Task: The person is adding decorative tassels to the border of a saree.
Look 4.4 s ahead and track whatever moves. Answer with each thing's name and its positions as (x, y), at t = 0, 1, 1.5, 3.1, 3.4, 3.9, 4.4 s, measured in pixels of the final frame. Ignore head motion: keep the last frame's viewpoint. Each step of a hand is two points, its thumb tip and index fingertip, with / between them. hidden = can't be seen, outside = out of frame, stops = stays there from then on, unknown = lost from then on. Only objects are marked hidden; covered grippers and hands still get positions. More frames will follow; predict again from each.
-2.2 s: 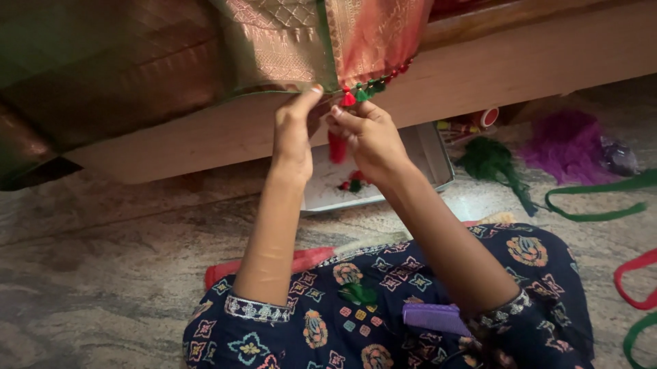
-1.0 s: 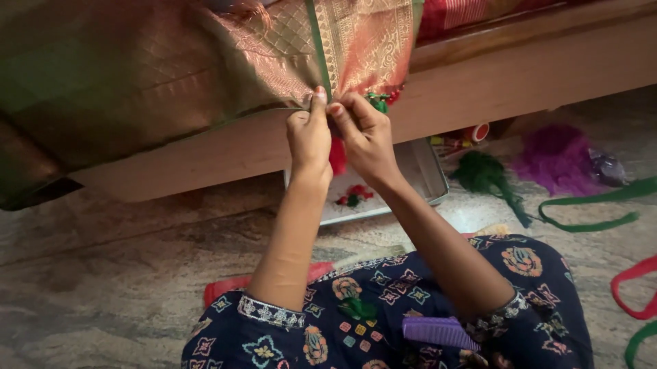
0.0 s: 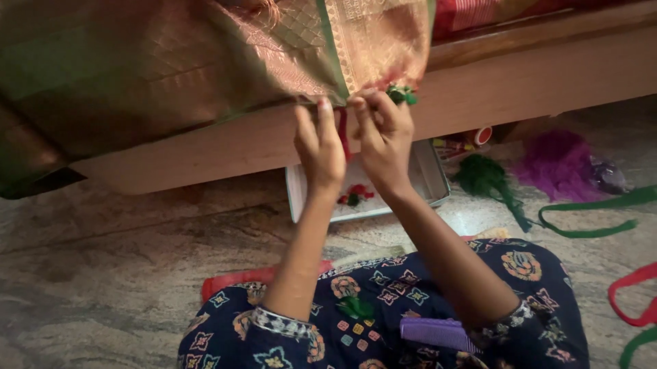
red tassel thread bundle: (344, 133) (361, 131) (355, 127) (359, 88) (355, 141) (345, 119) (346, 122)
green and gold silk saree: (221, 62) (219, 66) (221, 65) (220, 81) (225, 82) (233, 89) (240, 76)
left hand: (327, 102)/(338, 113) (345, 103)/(360, 102) (341, 105)/(358, 99) (340, 117)/(327, 109) (344, 112)/(326, 120) (342, 111)/(325, 121) (341, 118)/(328, 122)
right hand: (358, 102)/(354, 101) (364, 57)/(359, 57) (356, 56)/(353, 56) unknown

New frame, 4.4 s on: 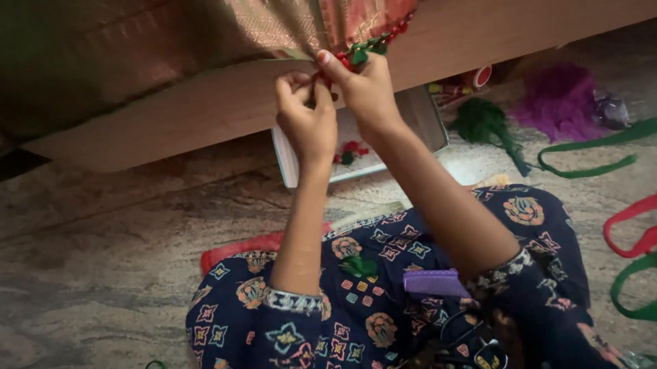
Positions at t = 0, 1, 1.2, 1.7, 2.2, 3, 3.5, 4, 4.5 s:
purple comb: (439, 284) (439, 284) (439, 284) (439, 284) (457, 292) (426, 73) (415, 87) (438, 106) (414, 172)
red tassel thread bundle: (326, 80) (326, 85) (330, 97) (331, 103) (319, 86) (333, 108) (325, 99) (326, 96) (317, 97)
green and gold silk saree: (200, 33) (184, 18) (189, 18) (191, 27) (213, 33) (197, 37) (184, 38) (179, 42) (165, 35)
left hand: (320, 76)/(306, 82) (329, 84)/(322, 80) (329, 96)/(313, 85) (320, 66)/(329, 74) (310, 61)/(320, 63) (312, 72)/(322, 78) (313, 65)/(322, 72) (319, 66)/(330, 76) (306, 69)/(325, 81)
right hand: (321, 57)/(318, 69) (330, 65)/(328, 71) (325, 68)/(318, 81) (329, 90)/(326, 91) (439, 283)/(441, 272) (385, 81)/(369, 81) (394, 88)/(381, 87) (389, 83)/(373, 81) (390, 151)/(388, 138)

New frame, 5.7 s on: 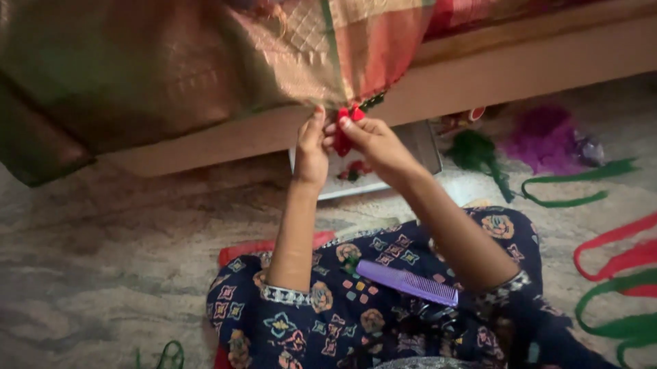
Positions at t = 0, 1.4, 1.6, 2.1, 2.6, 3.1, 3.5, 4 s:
red tassel thread bundle: (343, 131) (375, 107) (376, 105) (376, 104) (361, 134) (346, 121) (350, 122) (356, 116)
green and gold silk saree: (221, 67) (226, 70) (227, 69) (228, 67) (231, 68) (233, 66) (229, 58) (229, 56)
left hand: (318, 114)/(334, 119) (353, 118)/(357, 111) (352, 122)/(357, 108) (357, 111)/(360, 112) (345, 116)/(348, 117) (344, 117)/(354, 116) (343, 112)/(353, 117) (349, 106)/(358, 115)
right hand: (346, 122)/(334, 137) (411, 87)/(396, 100) (409, 89)/(395, 100) (405, 93)/(391, 108) (378, 156)/(373, 171) (345, 154)/(341, 166) (341, 105)/(340, 111) (355, 121)/(346, 122)

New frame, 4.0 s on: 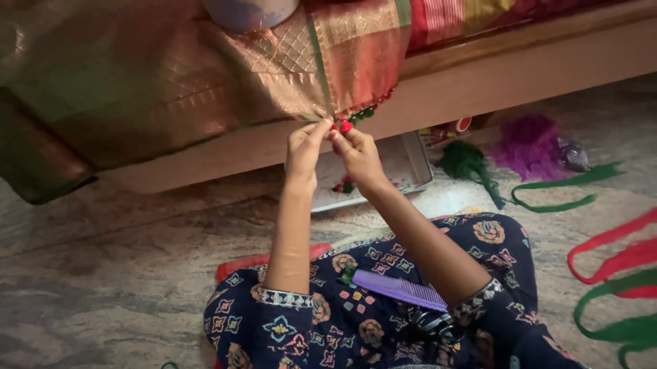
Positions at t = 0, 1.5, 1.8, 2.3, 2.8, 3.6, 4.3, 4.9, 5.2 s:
purple comb: (400, 290) (404, 117) (402, 133) (407, 166) (419, 154) (392, 290) stops
red tassel thread bundle: (334, 128) (339, 146) (335, 135) (337, 138) (342, 147) (340, 148) (336, 133) (339, 141) (331, 133)
left hand: (326, 120)/(335, 127) (331, 119)/(334, 122) (330, 120)/(336, 122) (332, 122)/(336, 124) (339, 123)/(345, 126) (339, 138)/(346, 137) (330, 138)/(336, 131) stops
right hand: (333, 133)/(326, 134) (392, 127)/(373, 125) (393, 139)/(377, 137) (401, 159)/(392, 147) (397, 137)/(380, 138) (380, 222)/(373, 211) (337, 139)/(328, 140) (345, 142)/(339, 131) (328, 73)/(323, 66)

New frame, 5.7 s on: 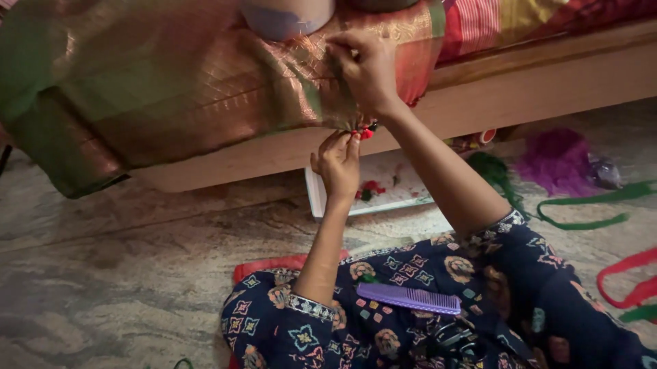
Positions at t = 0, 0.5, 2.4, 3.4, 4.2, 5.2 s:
thin gold thread: hidden hidden hidden (620, 344) (611, 309) hidden
right hand: (332, 45)/(327, 38) (345, 9)/(344, 10) unknown

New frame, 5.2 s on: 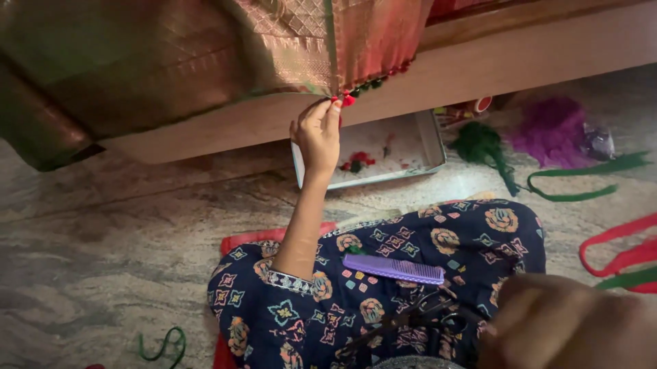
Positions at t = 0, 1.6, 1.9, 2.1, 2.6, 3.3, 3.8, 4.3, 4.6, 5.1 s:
red tassel thread bundle: (338, 113) (340, 117) (342, 119) (343, 122) (344, 126) (341, 113) (335, 109) stops
left hand: (337, 104)/(335, 103) (341, 104)/(337, 103) (342, 106)/(337, 104) (342, 104)/(340, 102) (344, 110)/(353, 110) (342, 113)/(346, 115) (335, 112)/(332, 112) (334, 110)/(339, 109) (336, 111)/(339, 110) (337, 112)/(334, 108)

